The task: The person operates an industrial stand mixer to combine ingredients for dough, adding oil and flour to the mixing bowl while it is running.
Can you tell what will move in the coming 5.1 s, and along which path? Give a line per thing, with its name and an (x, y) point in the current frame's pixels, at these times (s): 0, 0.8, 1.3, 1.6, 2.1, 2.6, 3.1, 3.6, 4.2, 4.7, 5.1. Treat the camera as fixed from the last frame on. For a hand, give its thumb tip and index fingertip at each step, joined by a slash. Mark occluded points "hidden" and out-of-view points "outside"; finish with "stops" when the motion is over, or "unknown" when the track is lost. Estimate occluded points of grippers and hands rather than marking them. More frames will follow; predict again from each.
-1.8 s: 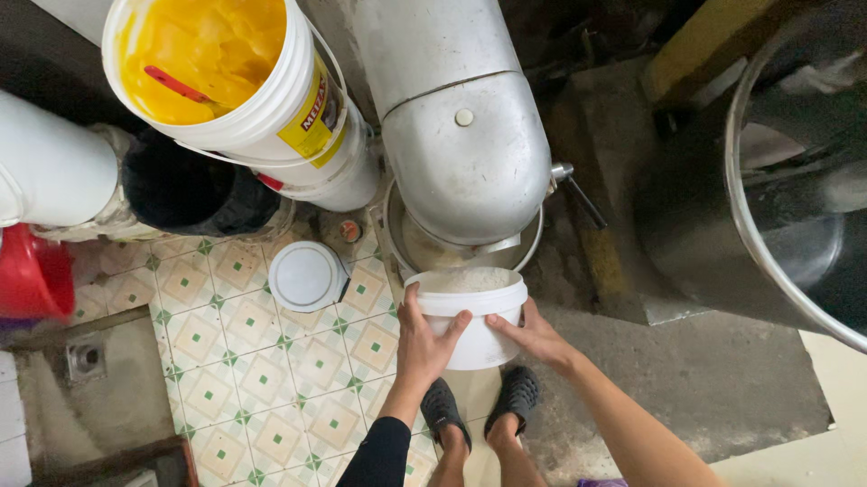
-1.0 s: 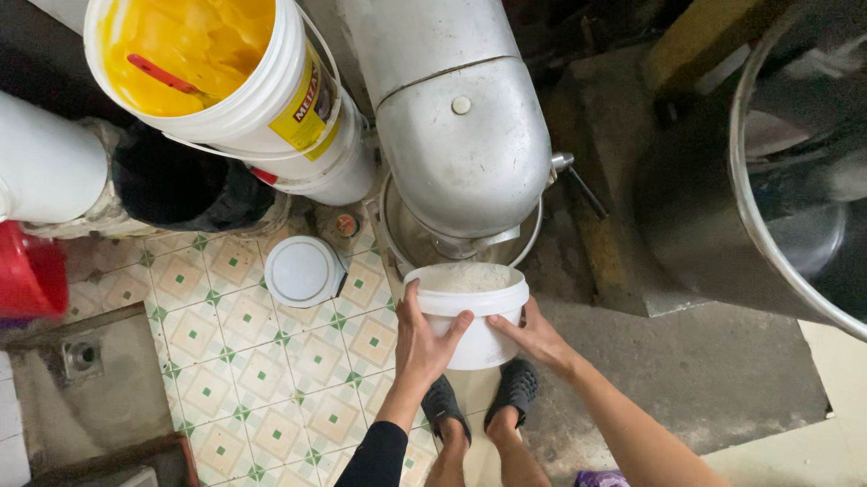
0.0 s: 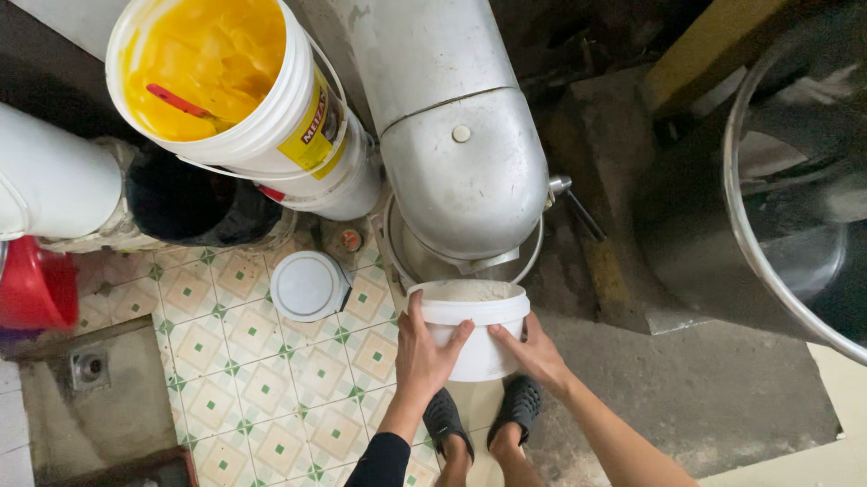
left hand: (473, 325)/(416, 287) (467, 316)/(409, 284) (470, 320)/(413, 286) (470, 318)/(414, 284) (463, 319)/(408, 288) (468, 327)/(412, 291) (468, 322)/(408, 285) (470, 329)/(413, 292) (466, 328)/(408, 294) (460, 343)/(403, 297) (462, 338)/(407, 297)
right hand: (494, 326)/(514, 308) (494, 318)/(516, 301) (492, 321)/(514, 309) (491, 322)/(511, 309) (489, 324)/(515, 310) (494, 324)/(522, 307) (491, 325)/(519, 302) (496, 328)/(519, 314) (493, 323)/(513, 309) (520, 324)/(521, 308) (485, 342)/(519, 300)

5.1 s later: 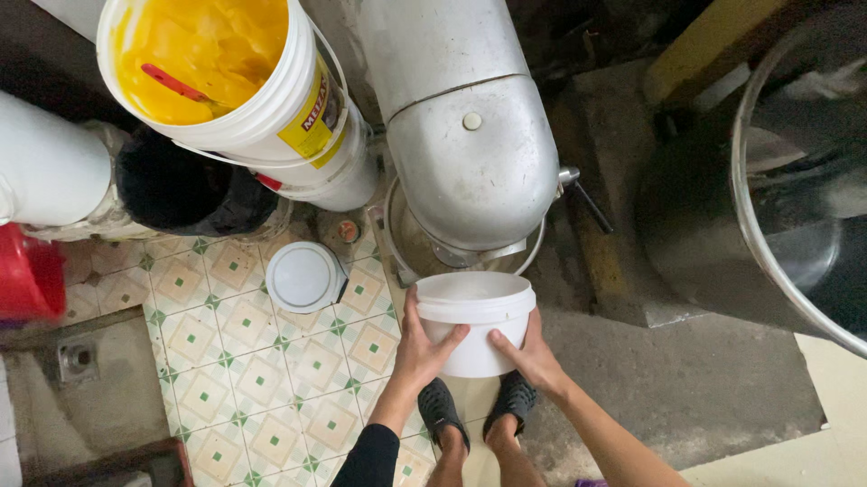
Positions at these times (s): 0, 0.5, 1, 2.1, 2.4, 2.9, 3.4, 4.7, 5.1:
left hand: (468, 327)/(411, 286) (470, 322)/(408, 287) (466, 325)/(411, 286) (467, 319)/(415, 282) (473, 324)/(419, 283) (476, 313)/(421, 267) (473, 317)/(423, 281) (474, 323)/(419, 283) (475, 315)/(420, 270)
right hand: (490, 332)/(524, 290) (498, 325)/(528, 292) (499, 327)/(526, 304) (500, 323)/(528, 307) (505, 324)/(527, 304) (510, 317)/(536, 299) (508, 321)/(527, 304) (512, 321)/(526, 311) (509, 319)/(527, 301)

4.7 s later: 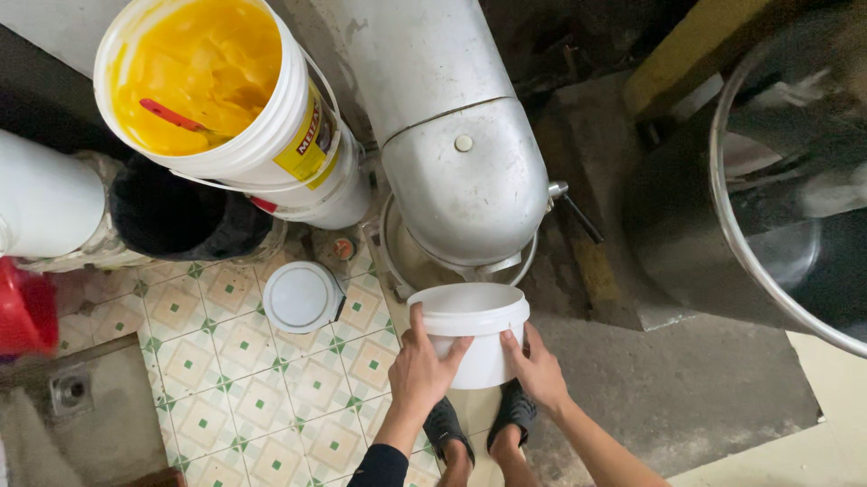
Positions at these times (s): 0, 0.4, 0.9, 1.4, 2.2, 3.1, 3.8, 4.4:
small white plastic tub: (469, 334) (468, 325) (462, 340) (560, 393) hidden outside stops
left hand: (470, 338)/(414, 300) (470, 330)/(412, 288) (465, 340)/(413, 300) (528, 462)/(499, 360) unknown
right hand: (509, 333)/(523, 321) (505, 331)/(523, 312) (507, 342)/(518, 337) (656, 405)/(623, 409) unknown

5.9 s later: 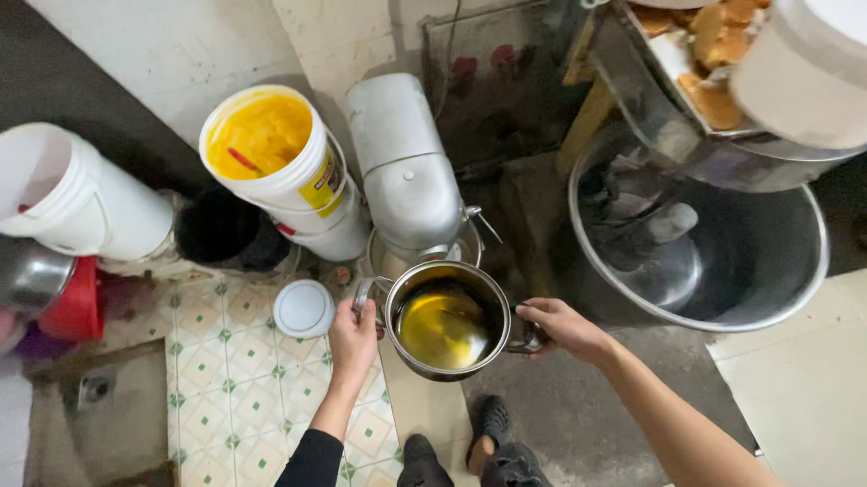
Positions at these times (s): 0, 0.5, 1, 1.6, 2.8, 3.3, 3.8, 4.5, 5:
two-handled steel pot: (447, 319) (411, 309) (409, 317) (408, 319) stops
left hand: (370, 302)/(367, 303) (358, 314)/(346, 307) (366, 317)/(356, 314) (367, 318)/(359, 317) (367, 315)/(358, 316) (369, 312)/(361, 314) stops
right hand: (520, 307)/(512, 316) (471, 305)/(470, 314) (466, 312)/(468, 322) (465, 312)/(468, 319) (466, 314)/(468, 324) (466, 315)/(468, 327) (466, 315)/(468, 325) (464, 317)/(467, 331) (463, 318)/(468, 333)

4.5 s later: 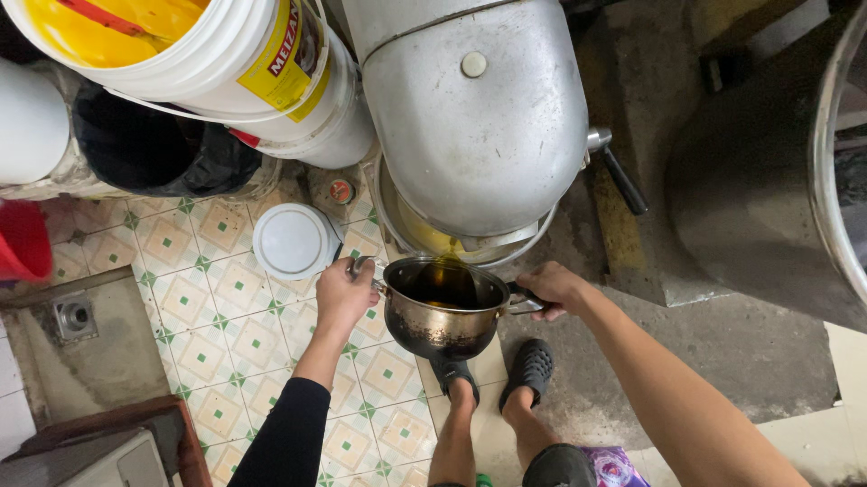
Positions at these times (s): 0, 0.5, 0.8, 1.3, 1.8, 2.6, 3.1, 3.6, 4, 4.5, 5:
two-handled steel pot: (444, 307) (443, 309) (442, 308) (439, 308) (437, 309) (427, 302) (421, 298) stops
left hand: (372, 260)/(371, 270) (372, 259)/(370, 263) (373, 255)/(367, 256) (373, 251)/(361, 248) (372, 246)/(362, 242) (371, 232)/(369, 224) (374, 231)/(372, 233) (392, 231)/(387, 214) (398, 236)/(391, 201) (399, 233)/(390, 200) (392, 231)/(382, 206)
right hand: (519, 277)/(520, 297) (517, 278)/(521, 301) (517, 279)/(523, 305) (516, 282)/(520, 305) (513, 284)/(519, 308) (506, 292)/(510, 312) (505, 300)/(502, 319) stops

